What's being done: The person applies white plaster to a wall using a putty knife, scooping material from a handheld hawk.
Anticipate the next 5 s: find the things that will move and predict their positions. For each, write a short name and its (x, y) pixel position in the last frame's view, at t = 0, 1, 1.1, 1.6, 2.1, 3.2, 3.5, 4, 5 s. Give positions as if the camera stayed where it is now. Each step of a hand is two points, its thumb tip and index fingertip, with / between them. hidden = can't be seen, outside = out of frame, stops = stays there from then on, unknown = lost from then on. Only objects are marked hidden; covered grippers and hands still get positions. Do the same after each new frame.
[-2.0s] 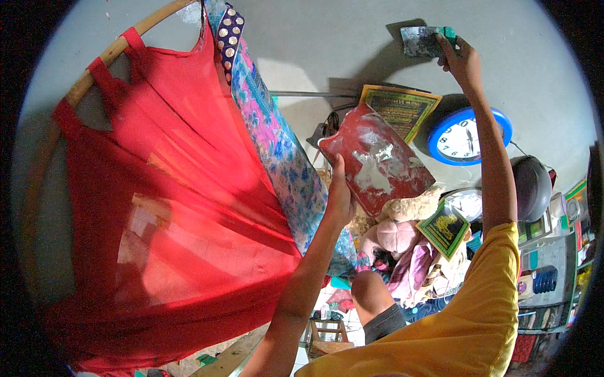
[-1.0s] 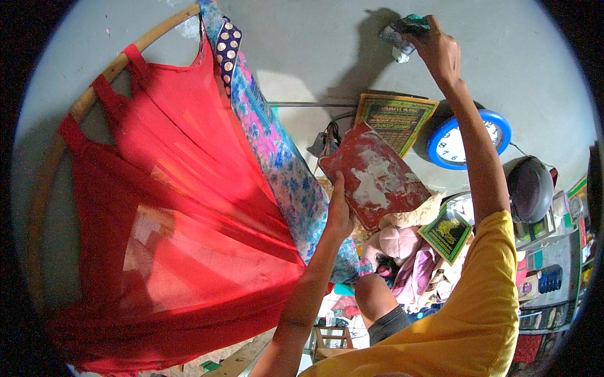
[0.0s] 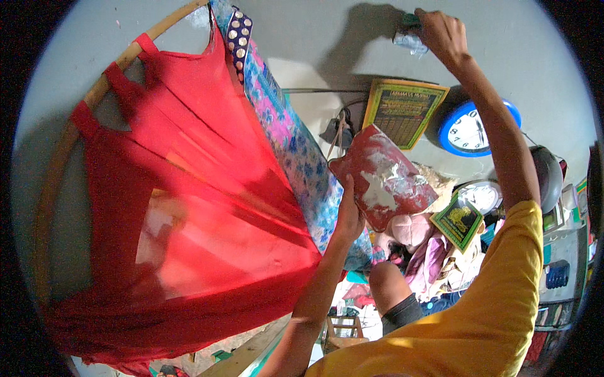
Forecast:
putty knife with green handle: (410, 31) (403, 16) outside (428, 13) (413, 4) (459, 216) (433, 240) (441, 251) (437, 225)
dark red plaster board (hawk): (382, 178) (378, 185) (382, 185) (378, 192) (382, 194) (375, 260) (377, 268) (378, 267) (357, 284)
left hand: (347, 177)/(364, 171) (344, 185)/(362, 178) (344, 188)/(362, 180) (340, 194)/(358, 186) (346, 195)/(366, 189) (334, 235)/(361, 240) (333, 256)/(357, 251) (333, 257)/(354, 246) (333, 261)/(350, 258)
right hand: (414, 22)/(421, 14) (409, 10)/(419, 5) outside (430, 7)/outside outside (473, 226)/(481, 199) (446, 254)/(447, 248) (454, 267)/(450, 260) (449, 211)/(440, 190)

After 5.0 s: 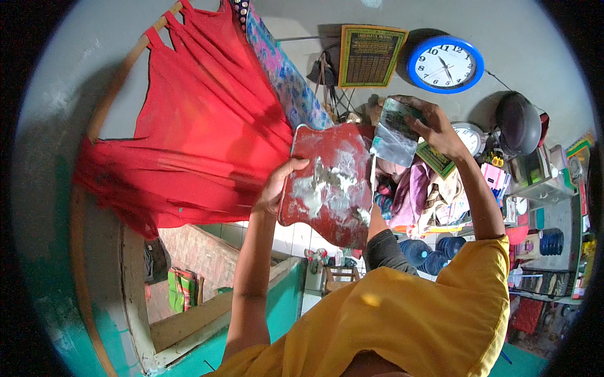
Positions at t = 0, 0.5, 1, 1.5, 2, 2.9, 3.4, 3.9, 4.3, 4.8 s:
putty knife with green handle: (397, 132) (388, 161) (390, 153) (387, 162) (390, 143) (400, 104) (381, 120) (381, 126) (384, 125) (413, 54)
dark red plaster board (hawk): (328, 184) (332, 172) (335, 165) (336, 166) (336, 155) (346, 128) (343, 129) stops
left hand: (304, 161)/(321, 162) (309, 149)/(325, 149) (307, 153)/(323, 153) (311, 151)/(324, 150) (308, 146)/(321, 144) (324, 114)/(333, 113) (317, 116)/(332, 115) (315, 116)/(330, 116) (314, 121)/(328, 122) (315, 121)/(329, 122)
right hand: (406, 118)/(396, 103) (393, 147)/(384, 129) (399, 142)/(391, 125) (395, 151)/(385, 132) (406, 139)/(400, 117) (422, 125)/(399, 91) (416, 142)/(397, 128) (411, 148)/(387, 134) (411, 124)/(381, 105) (434, 64)/(424, 43)

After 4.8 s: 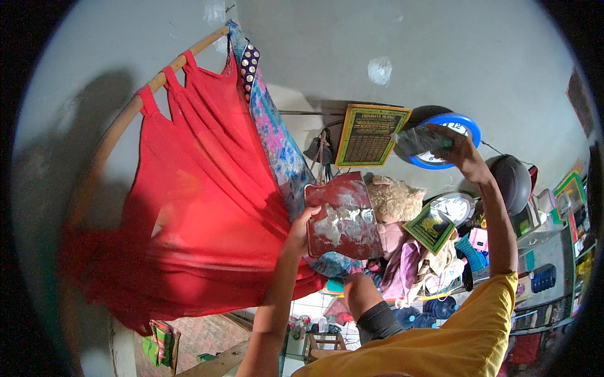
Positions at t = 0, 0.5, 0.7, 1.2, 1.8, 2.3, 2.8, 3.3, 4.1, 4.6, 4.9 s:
putty knife with green handle: (420, 141) (400, 66) (391, 61) (387, 59) (381, 74) (396, 45) (395, 53) (388, 56) (386, 68) (383, 65) (380, 44)
dark red plaster board (hawk): (343, 217) (349, 220) (350, 220) (349, 220) (355, 224) (355, 227) (357, 229) (359, 232) (359, 235) stops
left hand: (317, 208)/(330, 208) (328, 214)/(339, 214) (329, 215)/(339, 215) (329, 214)/(340, 216) (333, 219)/(344, 221) (336, 220)/(346, 222) (337, 222)/(345, 225) (341, 223)/(347, 225) (341, 228)/(348, 230) stops
right hand: (440, 153)/(431, 129) (410, 63)/(414, 66) (401, 57)/(407, 58) (392, 58)/(406, 52) (392, 67)/(396, 62) (404, 43)/(409, 39) (403, 46)/(406, 40) (397, 45)/(402, 41) (393, 57)/(395, 50) (390, 53)/(390, 46) (388, 38)/(390, 30)

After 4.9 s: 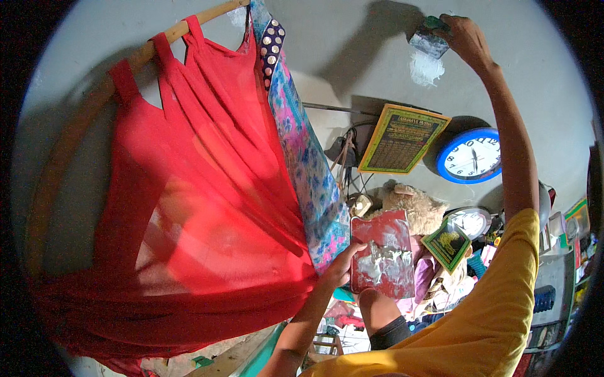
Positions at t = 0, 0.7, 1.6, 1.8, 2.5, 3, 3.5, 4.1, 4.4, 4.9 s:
putty knife with green handle: (430, 38) (441, 68) (419, 250) (417, 263) (468, 177) (469, 88) (443, 49) (469, 96) (457, 100) (414, 89)
dark red plaster board (hawk): (382, 255) (383, 257) (377, 252) (370, 265) (337, 281) (349, 268) (345, 266) (349, 265) stops
left hand: (364, 246)/(370, 248) (365, 247)/(373, 251) (346, 240)/(362, 243) (331, 250)/(351, 249) (303, 279)/(321, 275) (319, 267)/(333, 263) (316, 265)/(330, 263) (319, 268)/(334, 265) stops
right hand: (440, 32)/(442, 24) (448, 60)/(451, 57) (434, 238)/(430, 240) (430, 255)/(425, 257) (483, 190)/(481, 180) (477, 93)/(482, 91) (450, 51)/(460, 43) (475, 101)/(480, 99) (463, 104)/(474, 101) (426, 94)/(434, 84)

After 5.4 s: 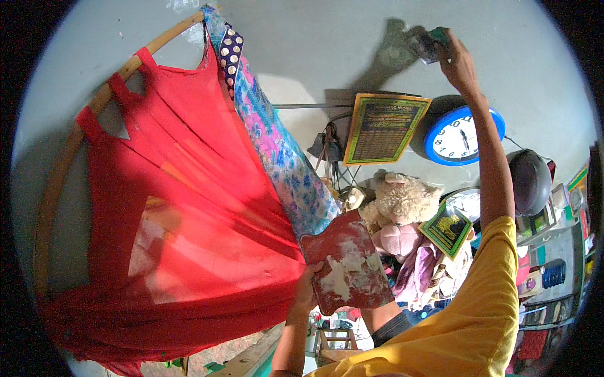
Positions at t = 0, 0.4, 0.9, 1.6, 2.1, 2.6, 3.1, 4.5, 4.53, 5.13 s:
putty knife with green handle: (428, 44) (434, 53) (404, 62) (425, 20) (423, 32) (421, 53) (419, 39) (440, 67) (440, 66) (424, 36)
right hand: (441, 48)/(442, 33) (441, 57)/(446, 39) (413, 60)/(411, 43) (432, 24)/(435, 8) (427, 33)/(433, 19) (422, 54)/(431, 38) (427, 38)/(435, 24) (442, 68)/(457, 67) (439, 68)/(454, 66) (426, 34)/(438, 24)

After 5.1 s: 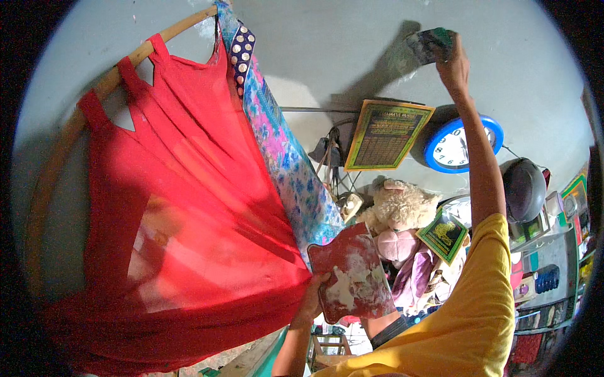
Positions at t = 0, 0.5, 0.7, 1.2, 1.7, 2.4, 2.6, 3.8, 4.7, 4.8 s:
putty knife with green handle: (429, 46) (425, 44) (410, 66) (409, 60) (417, 50) (425, 276) (429, 276) (450, 138) (430, 84) (434, 83)
dark red plaster board (hawk): (350, 274) (348, 275) (351, 279) (354, 286) (354, 285) (355, 298) (359, 319) (365, 266) (371, 208) (371, 211)
left hand: (325, 274)/(337, 272) (326, 277)/(336, 273) (325, 279)/(335, 274) (329, 287)/(339, 284) (329, 287)/(340, 283) (328, 295)/(341, 288) (328, 310)/(341, 304) (340, 271)/(352, 265) (346, 210)/(358, 206) (346, 214)/(358, 210)
right hand: (431, 45)/(443, 35) (431, 48)/(435, 34) (419, 65)/(420, 47) (417, 59)/(421, 45) (424, 48)/(431, 35) (438, 273)/(437, 248) (440, 273)/(439, 244) (460, 149)/(458, 136) (443, 95)/(438, 79) (442, 93)/(437, 84)

